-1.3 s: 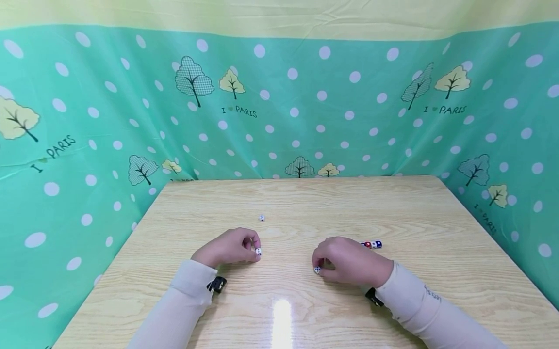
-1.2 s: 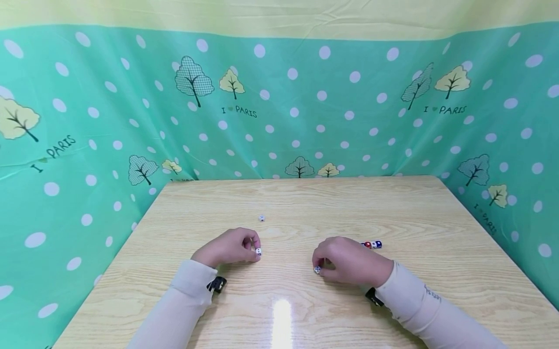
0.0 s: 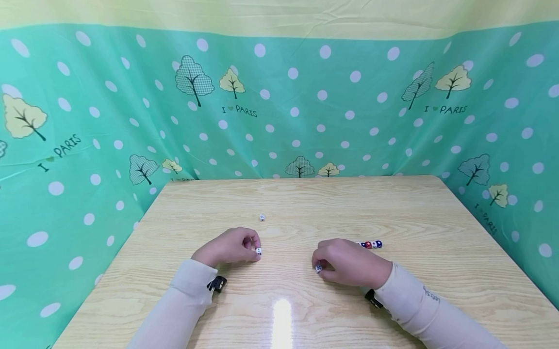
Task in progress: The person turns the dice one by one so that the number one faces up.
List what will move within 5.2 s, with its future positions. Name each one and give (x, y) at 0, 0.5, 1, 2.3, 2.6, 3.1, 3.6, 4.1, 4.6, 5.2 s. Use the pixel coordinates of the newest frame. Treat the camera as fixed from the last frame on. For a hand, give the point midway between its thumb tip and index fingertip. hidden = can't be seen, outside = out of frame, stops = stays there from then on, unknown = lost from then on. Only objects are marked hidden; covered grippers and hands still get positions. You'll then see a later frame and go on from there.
small white die: (318, 268) (317, 268) (315, 267) (318, 267) (327, 256) (350, 234) (347, 243) (348, 245) (348, 245) hidden
right hand: (315, 274) (313, 275) (313, 274) (317, 271) (326, 260) (349, 239) (344, 248) (347, 251) (348, 250) (321, 243)

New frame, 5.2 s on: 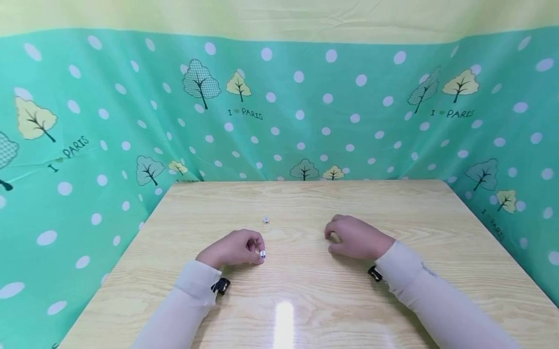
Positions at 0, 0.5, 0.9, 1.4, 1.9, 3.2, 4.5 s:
small white die: (266, 220) (266, 220) (266, 220) (269, 222) (277, 228) hidden (325, 275)
right hand: (325, 246) (286, 230) (268, 225) (268, 223) (277, 229) (318, 276) (321, 279)

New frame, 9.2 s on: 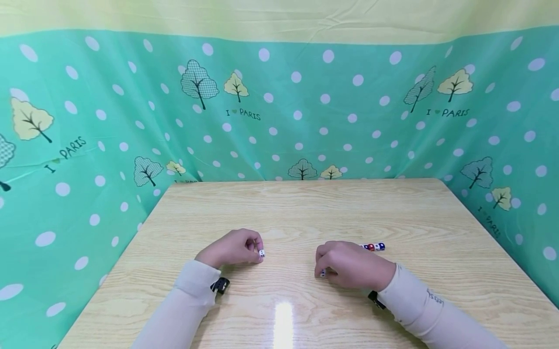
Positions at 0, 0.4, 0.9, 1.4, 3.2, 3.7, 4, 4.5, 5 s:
small white die: (323, 273) (322, 273) (323, 271) (323, 271) (345, 246) stops
right hand: (318, 280) (318, 278) (321, 276) (320, 275) (345, 251) (346, 252) (349, 252) (381, 251) (382, 251)

